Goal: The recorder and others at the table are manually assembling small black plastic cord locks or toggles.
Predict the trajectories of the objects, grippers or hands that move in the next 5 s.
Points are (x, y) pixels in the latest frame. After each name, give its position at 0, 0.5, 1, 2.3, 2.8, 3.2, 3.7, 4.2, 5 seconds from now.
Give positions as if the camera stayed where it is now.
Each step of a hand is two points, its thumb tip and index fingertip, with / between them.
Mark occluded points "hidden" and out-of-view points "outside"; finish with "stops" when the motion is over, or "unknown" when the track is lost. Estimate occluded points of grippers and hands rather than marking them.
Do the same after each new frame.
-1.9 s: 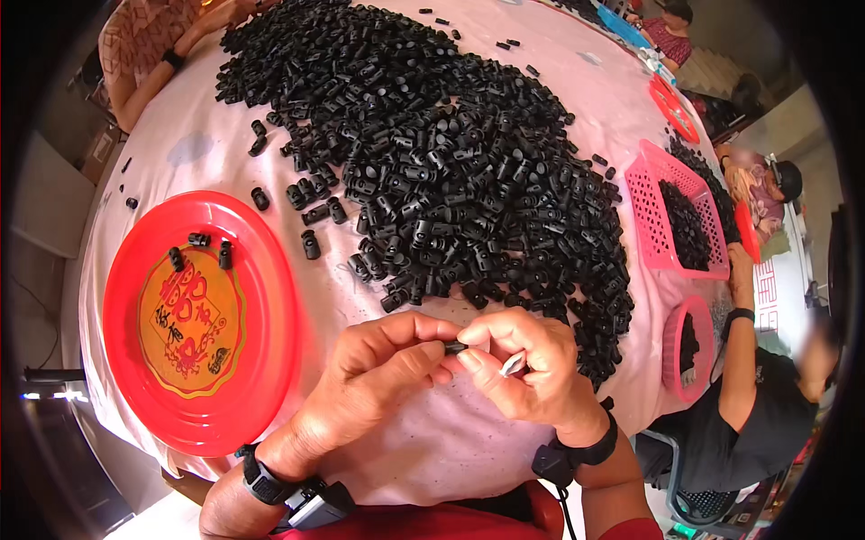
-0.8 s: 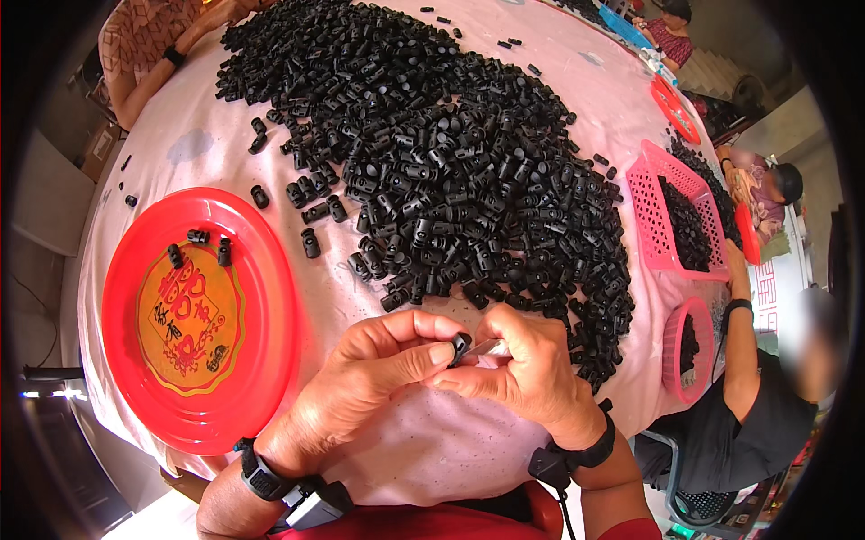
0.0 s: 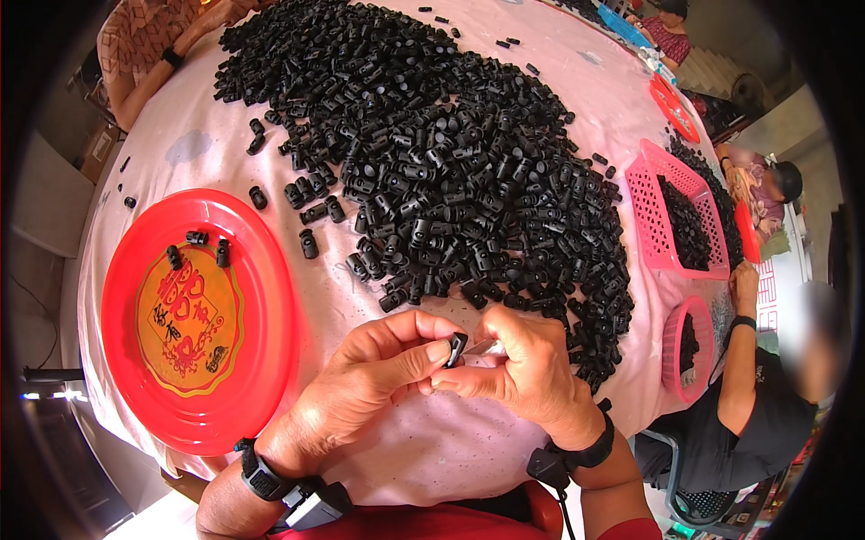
small metal trimming knife: (482, 348) (481, 347) (482, 348) (482, 347) (481, 348) (481, 346) (512, 362) (514, 358) (486, 349)
right hand: (432, 385)/(489, 347) (429, 384)/(487, 344) (431, 381)/(490, 348) (432, 378)/(488, 347) (430, 381)/(493, 348) (433, 379)/(475, 338) (452, 366)/(473, 333) (464, 351)/(454, 326) (440, 379)/(478, 345)

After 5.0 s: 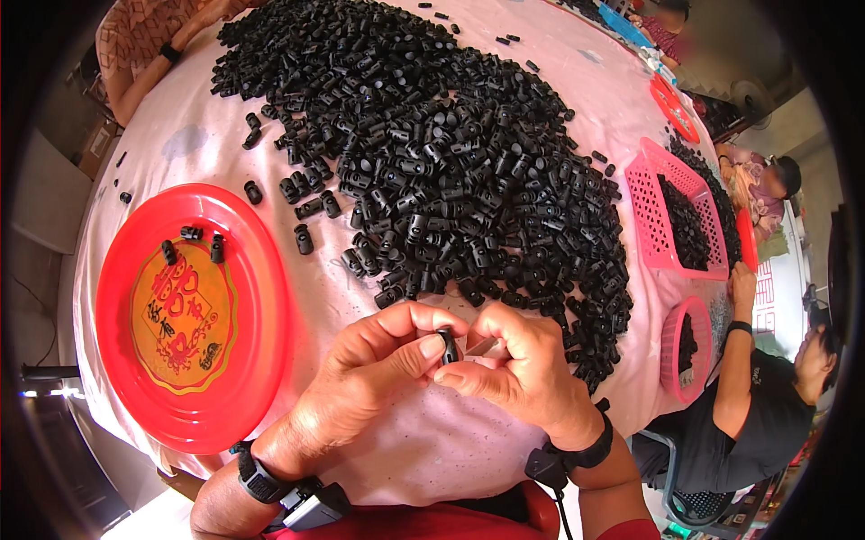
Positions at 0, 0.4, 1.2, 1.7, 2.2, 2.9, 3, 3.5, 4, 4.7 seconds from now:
black plastic cord lock: (447, 346) (449, 349) (450, 348) (450, 346) (450, 355) (259, 305) (235, 297) stops
black plastic cord lock: hidden hidden hidden hidden hidden (460, 316) (460, 316) (443, 328) (443, 322) (444, 311)
small metal trimming knife: (484, 347) (477, 345) (475, 346) (474, 349) (515, 340) (521, 304) (525, 304) (499, 326) (538, 312) (505, 315)
left hand: (441, 341)/(461, 325) (444, 347)/(470, 328) (445, 345)/(471, 327) (447, 346)/(473, 326) (449, 354)/(458, 328) (311, 325)/(318, 297) (414, 349)/(434, 325) (437, 337)/(446, 317) (440, 338)/(449, 306) (420, 317)/(438, 300)
right hand: (437, 378)/(476, 344) (430, 384)/(473, 340) (430, 381)/(460, 337) (430, 378)/(463, 336) (466, 335)/(469, 322) (489, 296)/(501, 289) (491, 293)/(503, 289) (477, 329)/(487, 309) (499, 297)/(504, 286) (458, 312)/(447, 293)

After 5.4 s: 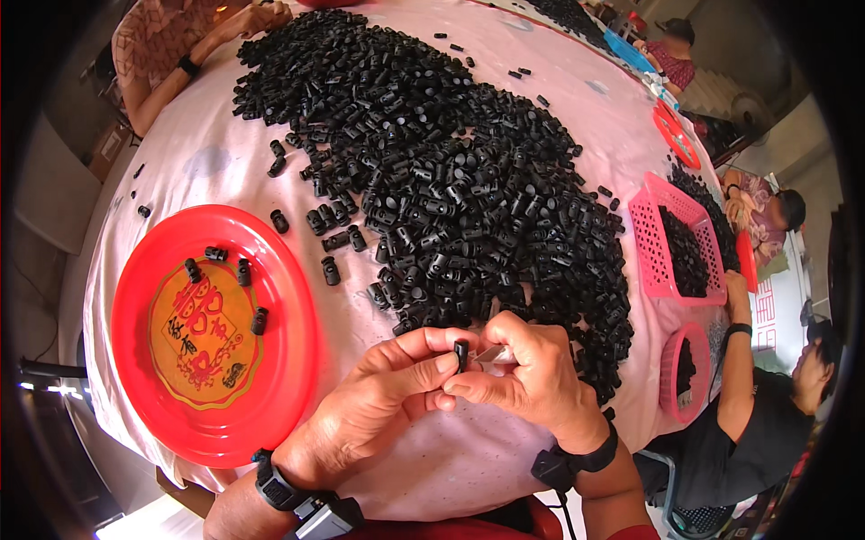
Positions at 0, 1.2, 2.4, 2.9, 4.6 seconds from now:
right hand: (445, 392)/(489, 351) (442, 389)/(496, 357) (437, 386)/(482, 358) (439, 388)/(492, 356) (453, 373)/(483, 359)

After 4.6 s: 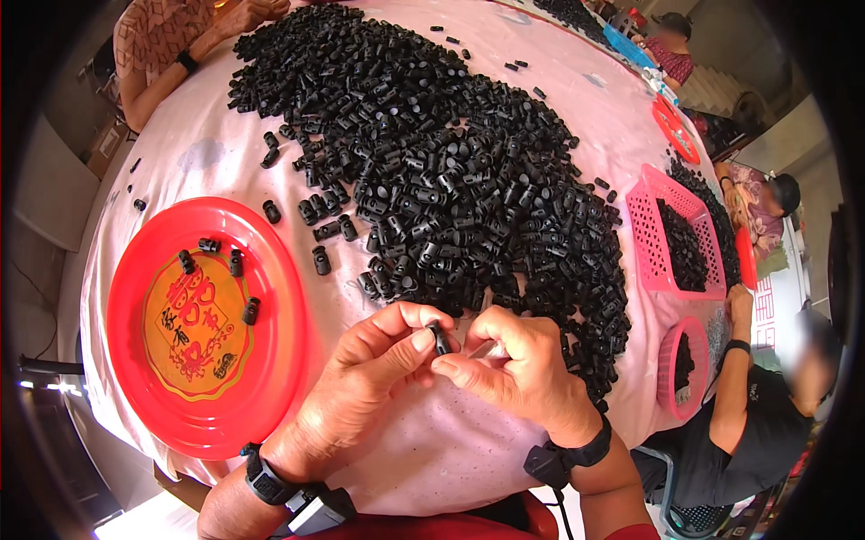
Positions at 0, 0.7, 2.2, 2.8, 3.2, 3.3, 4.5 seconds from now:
left hand: (430, 336)/(448, 321) (439, 344)/(466, 329) stops
right hand: (442, 366)/(474, 351) (428, 384)/(476, 342) (427, 380)/(478, 348) (427, 379)/(464, 341) (429, 378)/(464, 339) (430, 378)/(466, 338) (438, 362)/(468, 345)

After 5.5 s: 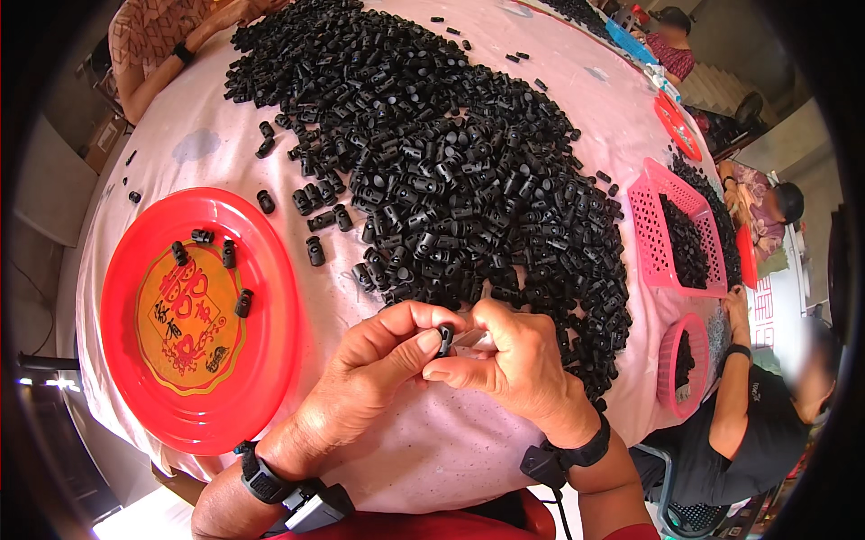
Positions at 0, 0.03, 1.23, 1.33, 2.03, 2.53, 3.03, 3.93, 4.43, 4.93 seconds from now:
black plastic cord lock: (443, 340) (443, 340) (440, 338) (443, 346) (295, 304) (250, 320) stops
black plastic cord lock: hidden hidden hidden hidden (485, 319) hidden hidden (473, 313) (473, 315) (449, 345)
small metal trimming knife: (473, 339) (473, 339) (497, 352) (505, 345) (537, 317) (507, 308) (480, 319) (488, 322) (492, 332) (499, 359)
left hand: (437, 335)/(460, 321) (436, 335)/(460, 321) (431, 326)/(448, 314) (433, 332)/(450, 319) (269, 294)/(281, 280) outside outside (424, 356)/(436, 337) (406, 342)/(419, 331) (427, 341)/(440, 336)
right hand: (424, 377)/(477, 339) (425, 376)/(477, 339) (446, 350)/(446, 315) (448, 346)/(448, 321) (490, 292)/(493, 307) (476, 301)/(490, 287) (460, 318)/(462, 278) (475, 320)/(474, 298) (473, 329)/(474, 304) (447, 362)/(451, 333)

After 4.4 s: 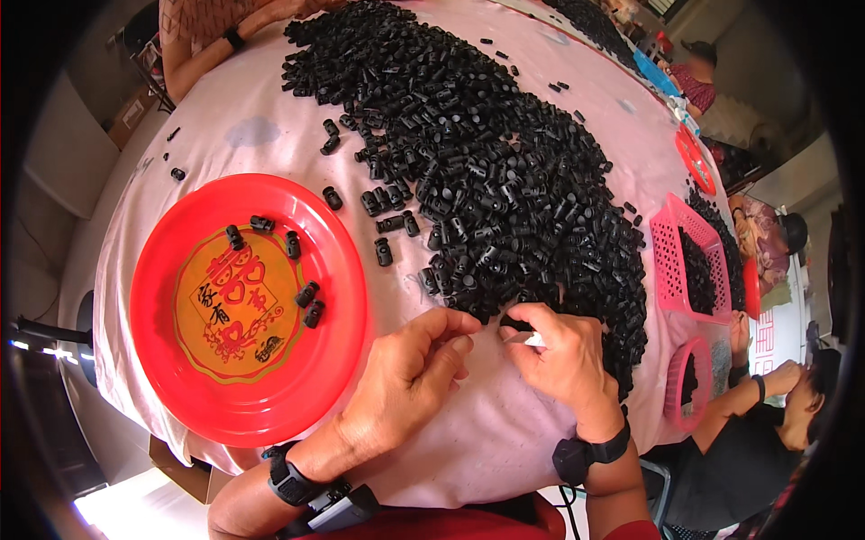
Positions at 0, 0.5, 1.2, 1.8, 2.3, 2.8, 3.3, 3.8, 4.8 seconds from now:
black plastic cord lock: (515, 324) (501, 348) (496, 349) (496, 350) (499, 348) (499, 351) stops
small metal trimming knife: (531, 340) (543, 362) (551, 353) (557, 351) (551, 354) (547, 357) (549, 353) (518, 355) (515, 356)
left hand: (462, 343)/(471, 334) (486, 343)/(493, 340) (482, 342)/(498, 349) (482, 347)/(499, 346) (485, 350)/(495, 340) (486, 354)/(493, 341) (486, 355)/(501, 343) stops
right hand: (513, 337)/(517, 315) (497, 363)/(504, 337) (508, 349)/(505, 332) (511, 343)/(518, 336) (508, 351)/(508, 335) (507, 353)/(502, 339) (506, 355)/(510, 332) (473, 389)/(511, 351) (472, 390)/(519, 356)

